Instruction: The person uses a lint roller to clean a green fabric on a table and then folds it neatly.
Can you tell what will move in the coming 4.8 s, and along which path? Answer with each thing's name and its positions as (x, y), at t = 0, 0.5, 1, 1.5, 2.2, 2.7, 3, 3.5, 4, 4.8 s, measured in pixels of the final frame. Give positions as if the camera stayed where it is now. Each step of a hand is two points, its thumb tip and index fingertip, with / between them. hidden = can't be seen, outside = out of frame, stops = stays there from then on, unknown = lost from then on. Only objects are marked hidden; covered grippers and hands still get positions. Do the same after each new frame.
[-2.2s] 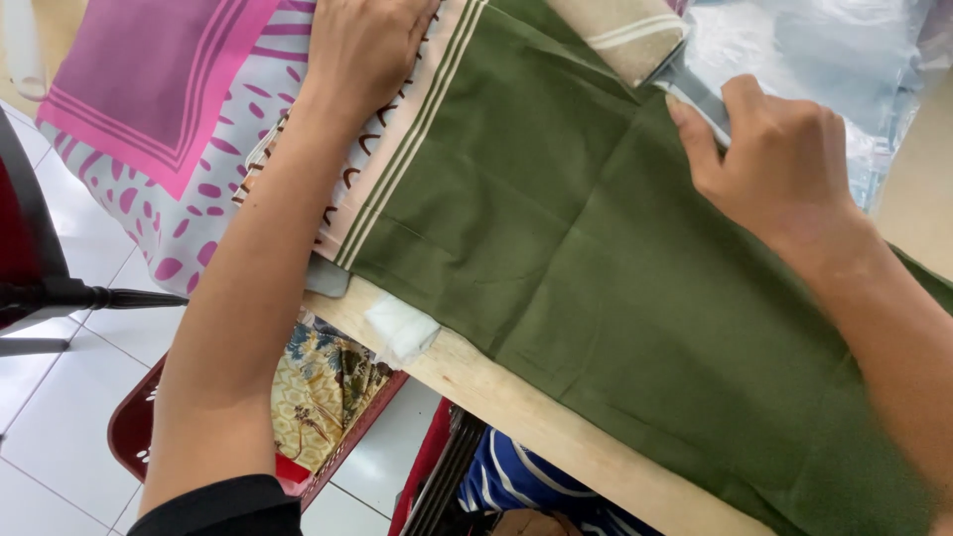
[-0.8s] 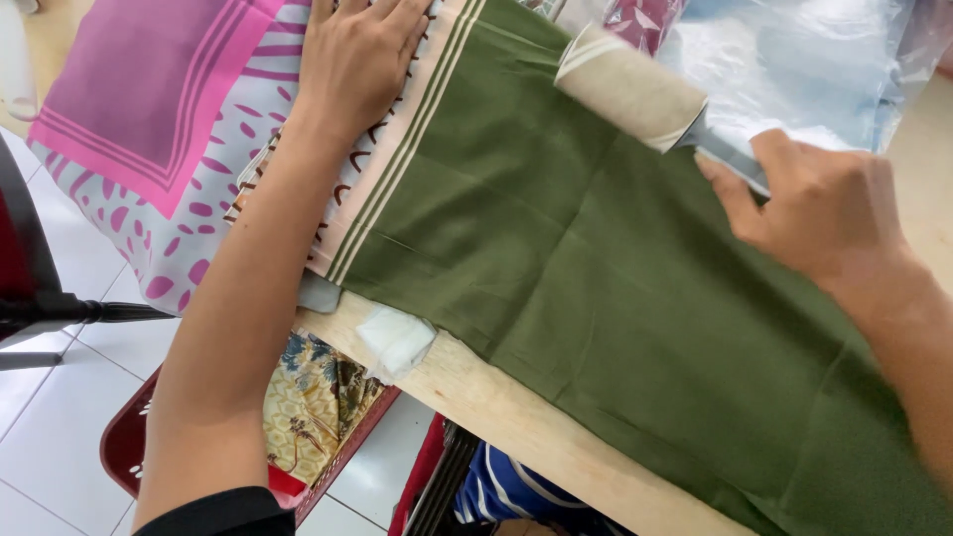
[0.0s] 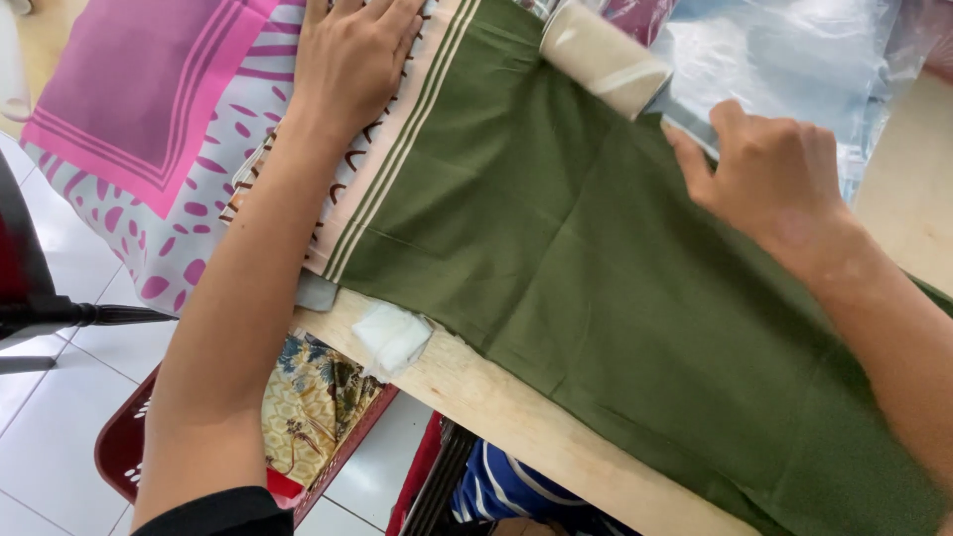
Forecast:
lint roller with gray-blue handle: (631, 80) (564, 102) (592, 5) (543, 86) (565, 65) (477, 92) (490, 11) outside (450, 111) (373, 235)
left hand: (415, 20)/outside (509, 225)/(509, 187) (520, 262)/(519, 184) (520, 260)/(520, 183) (520, 261)/(519, 184) (520, 262)/(520, 185) (518, 261)/(519, 183) (444, 185)/(457, 170) (427, 12)/outside (432, 28)/outside
right hand: (672, 134)/(735, 148) (611, 157)/(674, 163) (620, 39)/(683, 49) (593, 122)/(650, 119) (609, 108)/(665, 101) (530, 125)/(591, 124) (539, 56)/(593, 55) (545, 44)/(595, 70) (491, 173)/(534, 184) (429, 285)/(475, 286)

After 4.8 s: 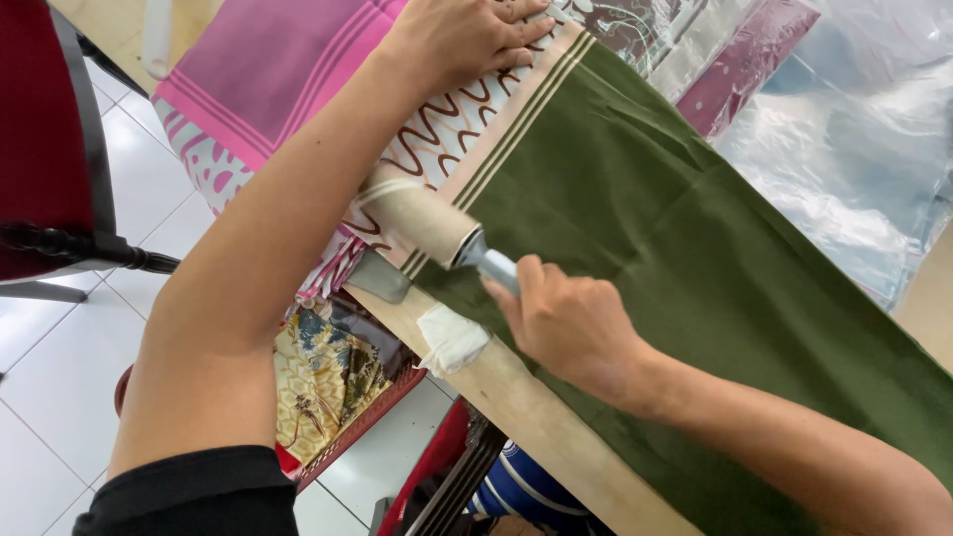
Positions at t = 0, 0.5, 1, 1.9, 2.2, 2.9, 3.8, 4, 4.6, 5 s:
lint roller with gray-blue handle: (448, 235) (423, 244) (485, 195) (420, 217) (514, 98) (615, 52) (655, 96) (715, 44) (698, 113) (645, 202)
right hand: (491, 291)/(532, 299) (461, 292)/(513, 306) (532, 248)/(572, 255) (472, 264)/(514, 265) (546, 154)/(594, 160) (657, 112)/(697, 129) (687, 146)/(743, 167) (732, 112)/(784, 143) (731, 167)/(779, 191) (700, 241)/(746, 250)

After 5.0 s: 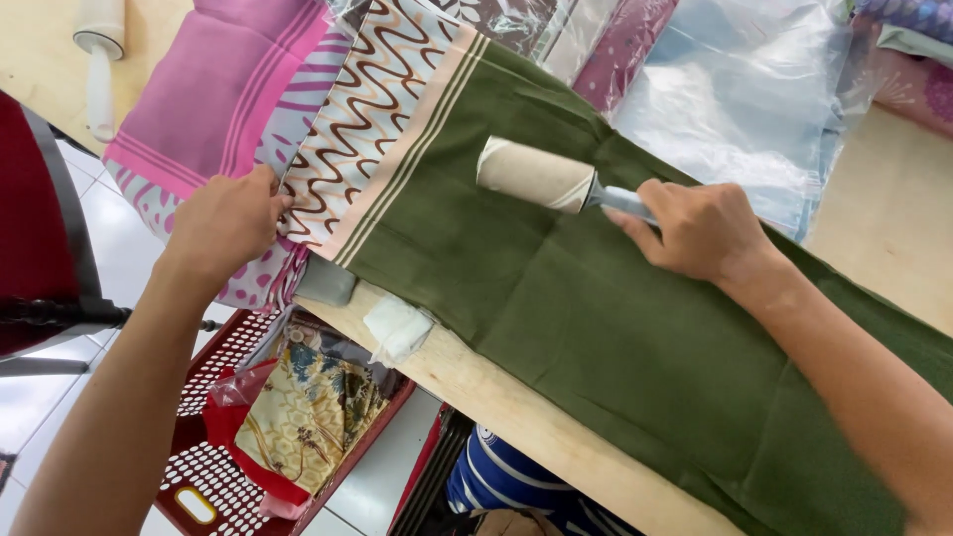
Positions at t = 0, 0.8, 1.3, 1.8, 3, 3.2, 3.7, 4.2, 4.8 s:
lint roller with gray-blue handle: (566, 183) (826, 175) (883, 196) (917, 203) stops
green scarf with patterned border: (759, 380) (759, 380) (759, 380) (759, 380) (759, 380) (766, 367) (812, 396) (773, 374) (744, 367)
left hand: (289, 196)/(266, 208) (396, 216)/(363, 169) (546, 256)/(549, 186) (765, 358)/(813, 287) outside outside outside outside outside
right hand: (620, 210)/(663, 211) (852, 242)/(892, 258) (885, 253)/(921, 237) (852, 376)/(894, 325) outside outside outside outside outside

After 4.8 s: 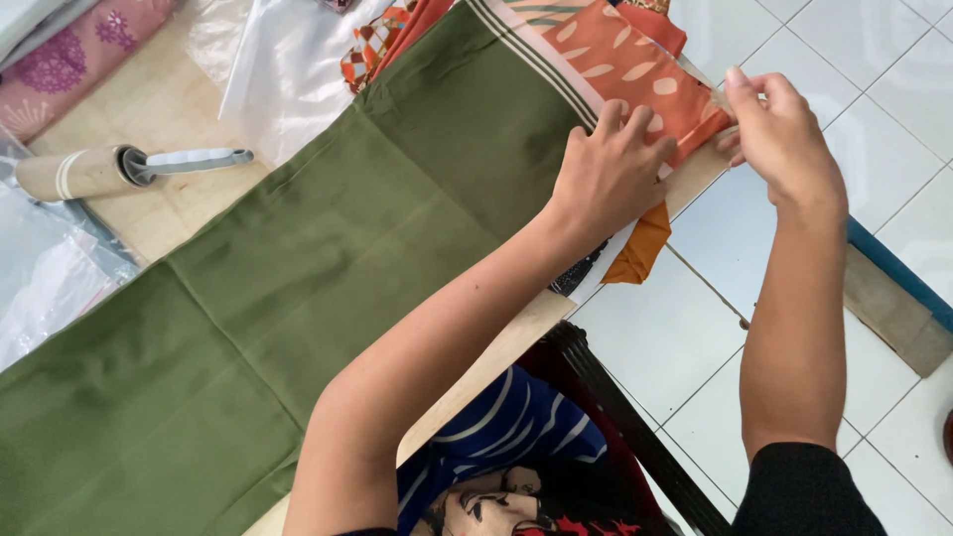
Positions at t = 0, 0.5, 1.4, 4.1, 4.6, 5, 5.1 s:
green scarf with patterned border: (238, 360) (237, 362) (237, 361) hidden hidden hidden (318, 157)
left hand: (663, 169)/(651, 155) (652, 161)/(653, 160) (654, 145)/(641, 154) unknown
right hand: (736, 71)/(732, 105) (722, 93)/(735, 86) (714, 101)/(748, 87) unknown

